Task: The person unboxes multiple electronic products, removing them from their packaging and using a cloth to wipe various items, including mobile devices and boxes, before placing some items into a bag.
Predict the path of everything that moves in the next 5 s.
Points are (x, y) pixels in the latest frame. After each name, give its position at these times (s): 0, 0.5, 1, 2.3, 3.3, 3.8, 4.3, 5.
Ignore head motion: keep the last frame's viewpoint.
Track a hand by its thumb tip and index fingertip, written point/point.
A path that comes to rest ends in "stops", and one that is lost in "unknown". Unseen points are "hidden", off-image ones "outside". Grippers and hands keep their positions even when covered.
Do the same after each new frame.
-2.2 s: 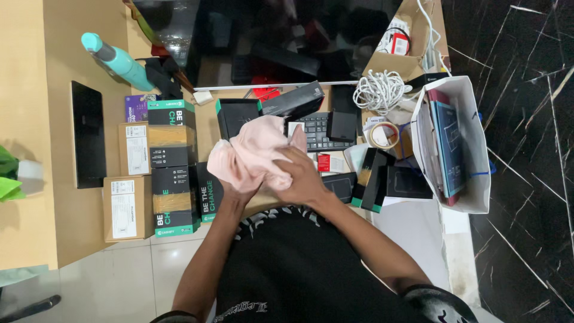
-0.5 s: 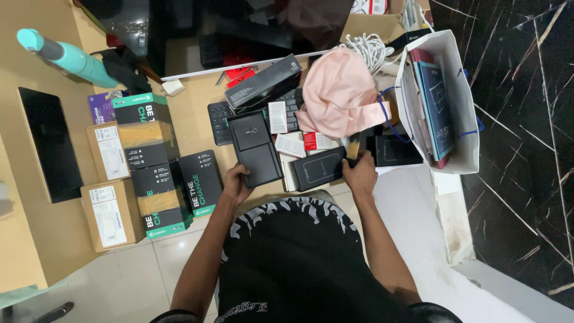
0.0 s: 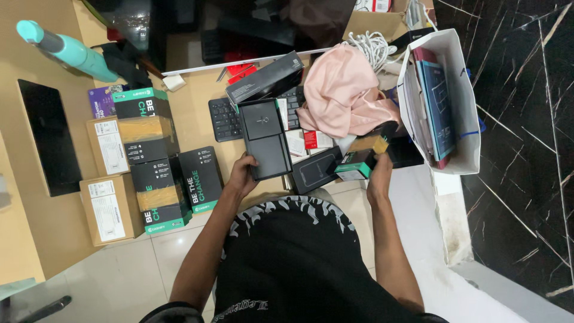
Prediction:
black and teal box base with inner tray: (265, 139) (269, 144) (267, 136) (272, 137) (256, 127) (254, 129) (250, 129) (256, 138)
black and teal box half with brown tape: (363, 154) (344, 138) (296, 132) (290, 137) (303, 103) stops
black box half printed 'Small change big impact': (316, 170) (316, 170) (316, 170) (316, 170) (311, 168) (302, 158) (317, 133) (262, 143)
left hand: (256, 163)/(260, 153) (267, 169)/(268, 144) (274, 141)/(286, 133) (276, 141)/(272, 120) (241, 132)/(261, 129) (237, 137)/(257, 132) (236, 136)/(255, 129) (269, 148)/(273, 131)
right hand: (381, 154)/(373, 152) (363, 149)/(350, 140) (310, 138)/(309, 126) (290, 157)/(313, 121) (315, 189)/(297, 157) (313, 181)/(309, 139) (360, 115)/(333, 105) (293, 112)/(292, 103)

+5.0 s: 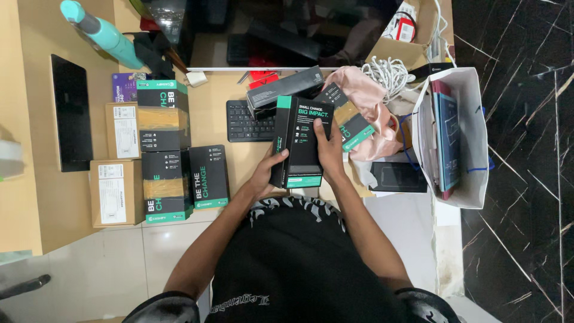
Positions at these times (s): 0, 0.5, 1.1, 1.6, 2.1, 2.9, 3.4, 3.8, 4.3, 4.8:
pink cloth: (370, 103) (370, 103) (370, 103) (370, 103) (362, 94) (385, 32) (268, 121) (255, 126) (270, 129) (261, 138)
black and teal box base with inner tray: (281, 139) (274, 141) (266, 159) (255, 145) stops
black box half printed 'Small change big impact': (308, 142) (310, 141) (301, 150) (294, 151) (285, 143) (283, 139) hidden hidden hidden hidden
left hand: (287, 151)/(291, 136) (273, 156)/(275, 135) (264, 151)/(252, 132) (285, 155)/(303, 150) (278, 147)/(299, 141) (273, 142)/(289, 139) (267, 148)/(282, 147) (249, 135)/(268, 135) (257, 140)/(273, 134) (264, 145)/(282, 143)
right hand: (315, 120)/(314, 111) (326, 119)/(324, 109) (315, 127)/(314, 119) (346, 107)/(364, 95) (360, 118)/(374, 109) (361, 116)/(364, 122) (300, 150)/(290, 109) (289, 167)/(280, 143) (276, 171)/(272, 149) (279, 160)/(285, 149)

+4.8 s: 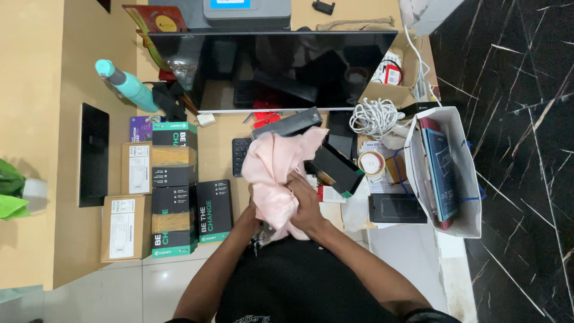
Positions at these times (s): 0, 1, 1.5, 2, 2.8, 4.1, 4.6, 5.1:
pink cloth: (275, 175) (269, 189) (265, 184) (275, 184) (300, 183) (342, 148) stops
black box half printed 'Small change big impact': hidden hidden hidden (239, 168) (260, 164) (271, 193) stops
left hand: (267, 179)/(284, 177) (260, 172)/(280, 172) (246, 164)/(270, 164) (210, 155)/(239, 147) (260, 162)/(251, 148) (279, 198)/(272, 175) (262, 195)/(248, 179) (263, 195)/(255, 180)
right hand: (281, 193)/(287, 183) (269, 203)/(270, 163) (263, 200)/(267, 162) (282, 197)/(287, 170) (306, 173)/(292, 170) (277, 182)/(278, 176) (273, 195)/(280, 180) (270, 204)/(283, 183)

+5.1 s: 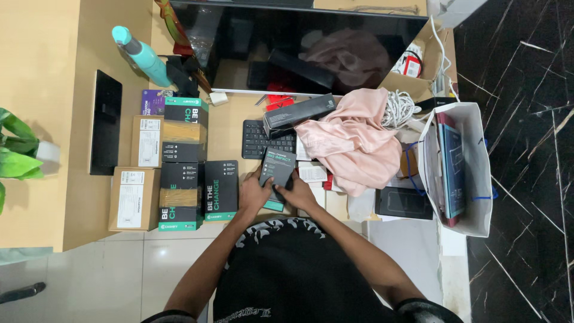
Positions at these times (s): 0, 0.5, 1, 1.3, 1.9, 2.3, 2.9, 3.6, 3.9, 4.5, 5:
black and teal box base with inner tray: hidden hidden hidden hidden hidden (256, 158) (233, 148) (144, 116) (135, 113) (140, 129) (137, 130)
black box half printed 'Small change big impact': (275, 178) (272, 175) (271, 176) (272, 177) (272, 177) (269, 158) hidden hidden hidden hidden hidden
left hand: (271, 179)/(263, 163) (265, 175)/(254, 163) (265, 177)/(257, 166) (267, 175)/(257, 164) (270, 176)/(261, 164) (264, 174)/(244, 156) (225, 159)/(204, 135) (120, 127)/(98, 108) (123, 148)/(114, 132) (131, 150)/(124, 140) (148, 157)/(128, 139)
right hand: (277, 188)/(291, 169) (279, 185)/(289, 167) (277, 185)/(283, 172) (276, 189)/(284, 179) (281, 191)/(288, 170) (272, 178)/(277, 161) (252, 134)/(239, 137) (130, 97)/(146, 81) (124, 87)/(139, 77) (135, 112)/(144, 92) (159, 122)/(183, 96)

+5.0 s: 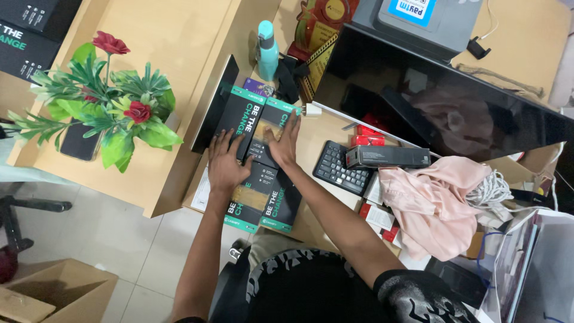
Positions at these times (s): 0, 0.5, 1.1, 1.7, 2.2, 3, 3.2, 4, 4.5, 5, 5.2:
pink cloth: (433, 202) (433, 202) (438, 214) (479, 245) (394, 217) (360, 219) (362, 221) (373, 214) (390, 197) (370, 206) (355, 203)
black and teal box half with brown tape: hidden hidden hidden (441, 236) hidden hidden hidden (373, 194) (379, 201) (402, 208) (396, 221)
left hand: (250, 158)/(242, 135) (272, 162)/(272, 151) (379, 218)/(385, 207) (411, 248)/(430, 223) (422, 261)/(430, 216) (399, 257)/(401, 227) (394, 245)/(397, 220) (374, 219)/(374, 204) (380, 212)/(381, 194) (393, 183)/(395, 187) (393, 211)/(395, 212)
right hand: (268, 126)/(299, 110) (300, 170)/(309, 153) (426, 235)/(469, 236) (529, 271)/(535, 264) (436, 249)/(454, 236) (407, 246)/(416, 231) (404, 248)/(411, 232) (417, 242)/(435, 219) (406, 243)/(421, 219) (421, 237)/(404, 221) (391, 234)/(389, 239)

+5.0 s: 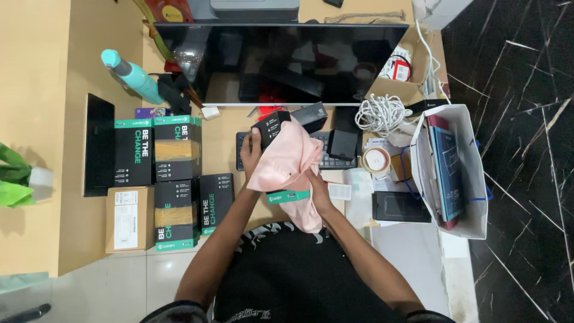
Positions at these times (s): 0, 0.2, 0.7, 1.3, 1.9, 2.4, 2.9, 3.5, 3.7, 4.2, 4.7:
pink cloth: (289, 166) (279, 170) (324, 171) (418, 172) (357, 210) (354, 203) (321, 206) (285, 208) stops
black and teal box half with brown tape: (278, 153) (280, 165) (276, 182) (267, 178) (279, 167) (279, 167) hidden hidden hidden hidden hidden
black insert tray: (343, 143) (343, 143) (343, 143) (343, 143) (350, 134) (343, 133) (268, 177) (266, 172) stops
left hand: (257, 135)/(270, 137) (272, 159)/(282, 159) (270, 177)/(269, 161) (266, 168)/(250, 149) (353, 141)/(336, 121) (341, 139)/(331, 134) (262, 190)/(253, 181) (262, 192)/(251, 179) (256, 190)/(252, 178) (252, 185)/(249, 177) (265, 201)/(268, 183)
right hand: (310, 168)/(298, 162) (295, 180)/(300, 185) (330, 161)/(325, 156) (438, 177)/(437, 162) (370, 221)/(368, 204) (362, 208)/(358, 193) (331, 202)/(326, 190) (278, 202)/(283, 180) (276, 203)/(281, 179) (276, 209)/(281, 179) (279, 206)/(286, 194)

